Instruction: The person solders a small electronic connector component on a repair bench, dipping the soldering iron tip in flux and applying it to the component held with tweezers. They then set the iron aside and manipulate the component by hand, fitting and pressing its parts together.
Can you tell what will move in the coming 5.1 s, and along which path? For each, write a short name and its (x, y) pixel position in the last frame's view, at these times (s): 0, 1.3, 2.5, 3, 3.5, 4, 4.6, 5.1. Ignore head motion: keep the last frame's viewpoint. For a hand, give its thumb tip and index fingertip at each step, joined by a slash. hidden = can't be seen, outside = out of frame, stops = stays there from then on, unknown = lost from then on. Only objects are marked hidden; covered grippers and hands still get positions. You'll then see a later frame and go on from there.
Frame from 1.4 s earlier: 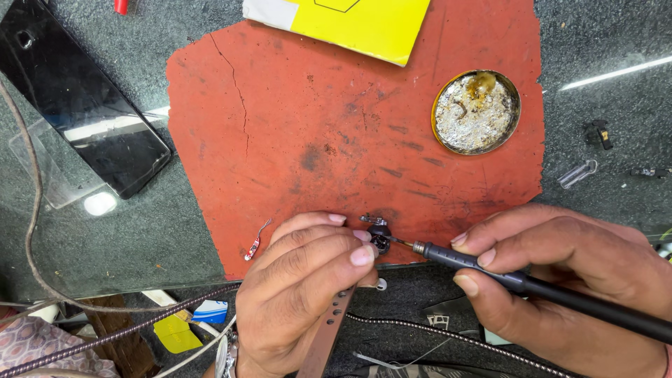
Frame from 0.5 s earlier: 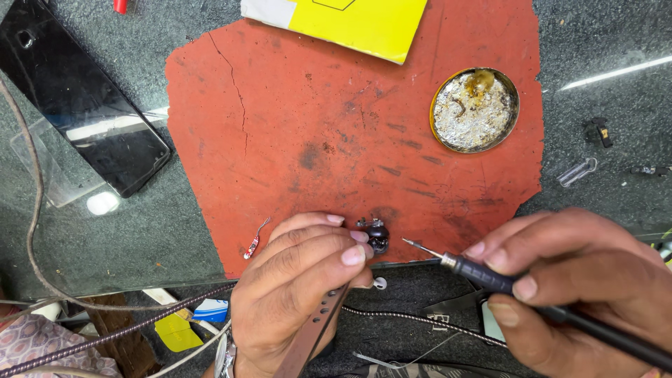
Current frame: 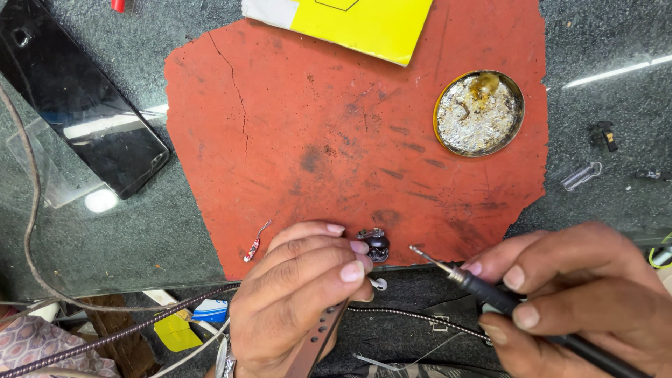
black soldering iron: (546, 329) (449, 289) (458, 280) (459, 283) (460, 273) (457, 262) stops
metal tweezers with holes: (319, 332) (277, 307) (289, 271) (292, 278) (239, 242) (257, 245) (246, 244) (256, 247)
small black electronic component with wires: (376, 246) (376, 237) (369, 222) (371, 222) (369, 214) stops
left hand: (381, 284)/(361, 264) (361, 266)/(343, 243) (359, 245)/(341, 226) (358, 245)/(336, 221) (314, 237)/(282, 212) (314, 230)/(292, 215) (305, 232)/(281, 219) (316, 227)/(292, 221)
right hand: (485, 318)/(524, 310) (382, 244)/(432, 244) (395, 239)/(438, 236) (399, 235)/(443, 240) (404, 223)/(442, 232) (406, 216)/(437, 225) stops

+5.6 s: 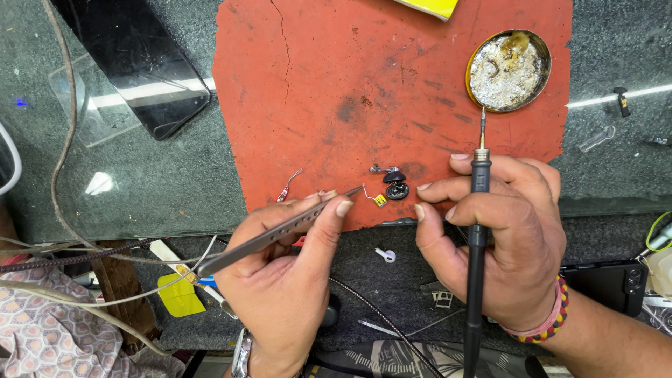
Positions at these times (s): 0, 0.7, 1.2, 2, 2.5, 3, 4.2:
black soldering iron: (478, 244) (477, 255) (470, 248) (472, 251) (470, 256) (471, 259) (475, 243)
metal tweezers with holes: (281, 230) (346, 285) (361, 296) (369, 292) (374, 298) (368, 298) (287, 219)
small black electronic component with wires: (395, 185) (406, 194) (402, 192) (398, 190) (398, 192) (391, 190) (389, 180)
left hand: (335, 213)/(316, 210) (389, 248)/(363, 240) (401, 262)/(375, 250) (403, 252)/(385, 245) (399, 260)/(389, 254) (403, 259)/(386, 255) (340, 207)/(322, 195)
right hand: (423, 204)/(460, 205) (419, 208)/(462, 214) (412, 206)/(456, 205) (418, 208)/(455, 211) (416, 213)/(453, 214) (415, 212)/(454, 226) (420, 201)/(461, 205)

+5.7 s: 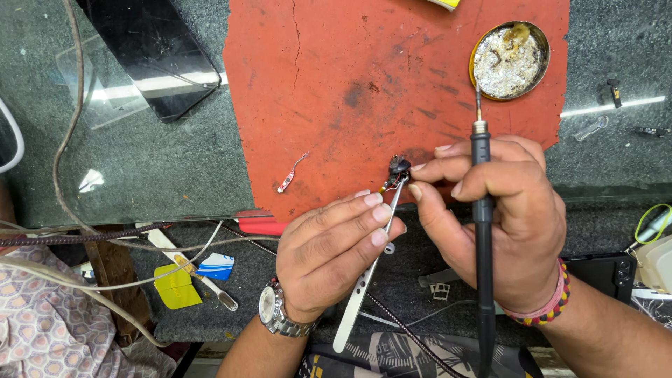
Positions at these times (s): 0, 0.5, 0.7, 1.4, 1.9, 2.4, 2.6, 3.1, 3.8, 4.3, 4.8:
black soldering iron: (483, 218) (472, 237) (477, 233) (471, 241) (478, 244) (482, 243) (499, 249) (534, 269) (507, 279) (502, 274) (501, 276)
small black electronic component with wires: (399, 169) (398, 171) (398, 172) (397, 176) (392, 179) (393, 181) (393, 181) (391, 182) (390, 182) (389, 180) (384, 177)
right hand: (419, 187)/(468, 184) (428, 189)/(458, 199) (430, 188)/(464, 194) (429, 195)/(455, 203) (432, 198)/(464, 205) (431, 201)/(467, 206) (437, 216)/(477, 212) (483, 243)/(484, 232) (442, 249)/(457, 247) (439, 251)/(456, 245) (436, 249)/(456, 244)

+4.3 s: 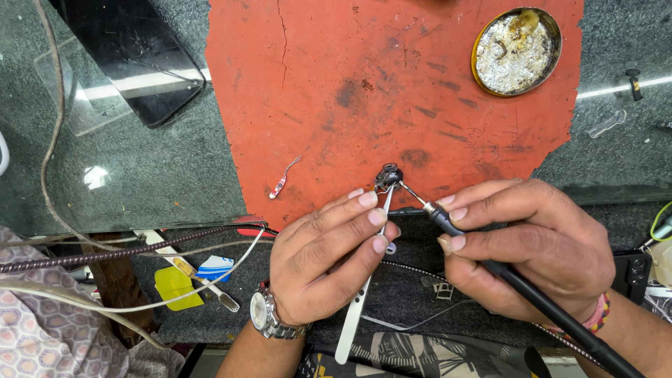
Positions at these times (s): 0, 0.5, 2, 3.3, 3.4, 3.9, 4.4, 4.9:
black soldering iron: (508, 273) (506, 274) (451, 260) (450, 254) (450, 254) (448, 257) (444, 241) (444, 244)
metal tweezers with holes: (366, 275) (371, 271) (379, 269) (377, 269) (376, 269) (379, 265) (375, 266) (370, 266)
small black electronic component with wires: (390, 176) (384, 174) (385, 171) (383, 170) (385, 169) (373, 172) (375, 169) (369, 172)
right hand: (442, 248)/(459, 243) (439, 247)/(459, 242) (408, 225)/(425, 215) (409, 214)/(423, 211) (408, 215)/(421, 208) (408, 215)/(420, 212) (410, 215)/(425, 200) (405, 211)/(422, 199)

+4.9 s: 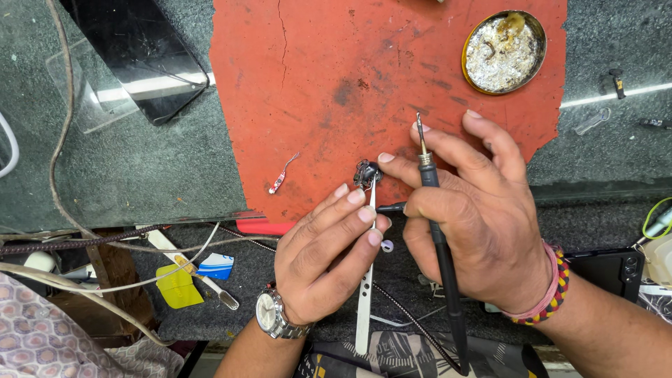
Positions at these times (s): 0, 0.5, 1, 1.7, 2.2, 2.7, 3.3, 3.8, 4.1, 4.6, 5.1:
black soldering iron: (440, 244) (444, 244) (487, 263) (491, 268) (482, 262) stops
right hand: (403, 212)/(419, 198) (404, 211)/(422, 206) (425, 242)/(451, 220) (427, 238)/(446, 227) (418, 232)/(435, 223) (417, 238)/(436, 227) (415, 240)/(435, 229) (414, 240)/(434, 231) (415, 239)/(435, 229) (415, 234)/(435, 223) (415, 240)/(434, 230)

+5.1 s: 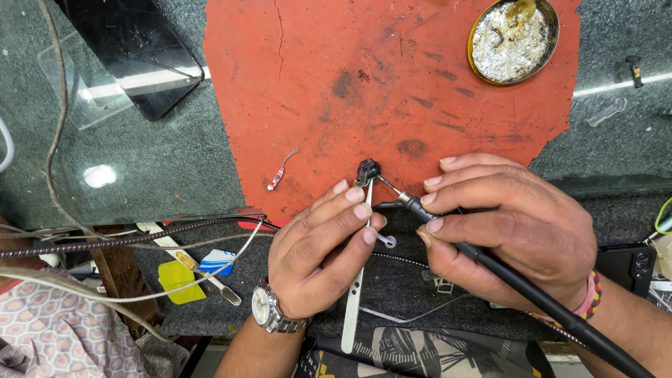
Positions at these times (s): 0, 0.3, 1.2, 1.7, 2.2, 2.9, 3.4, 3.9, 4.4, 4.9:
black soldering iron: (487, 259) (487, 258) (487, 257) (487, 257) (510, 243) (595, 116) (596, 121) (519, 240) (505, 233) (511, 223)
right hand: (419, 237)/(439, 226) (420, 235)/(441, 224) (420, 234)/(437, 224) (420, 235)/(434, 225) (448, 219)/(468, 207) (539, 103)/(567, 92) (541, 102)/(563, 97) (452, 225)/(464, 214) (441, 228)/(455, 210) (449, 222)/(458, 206)

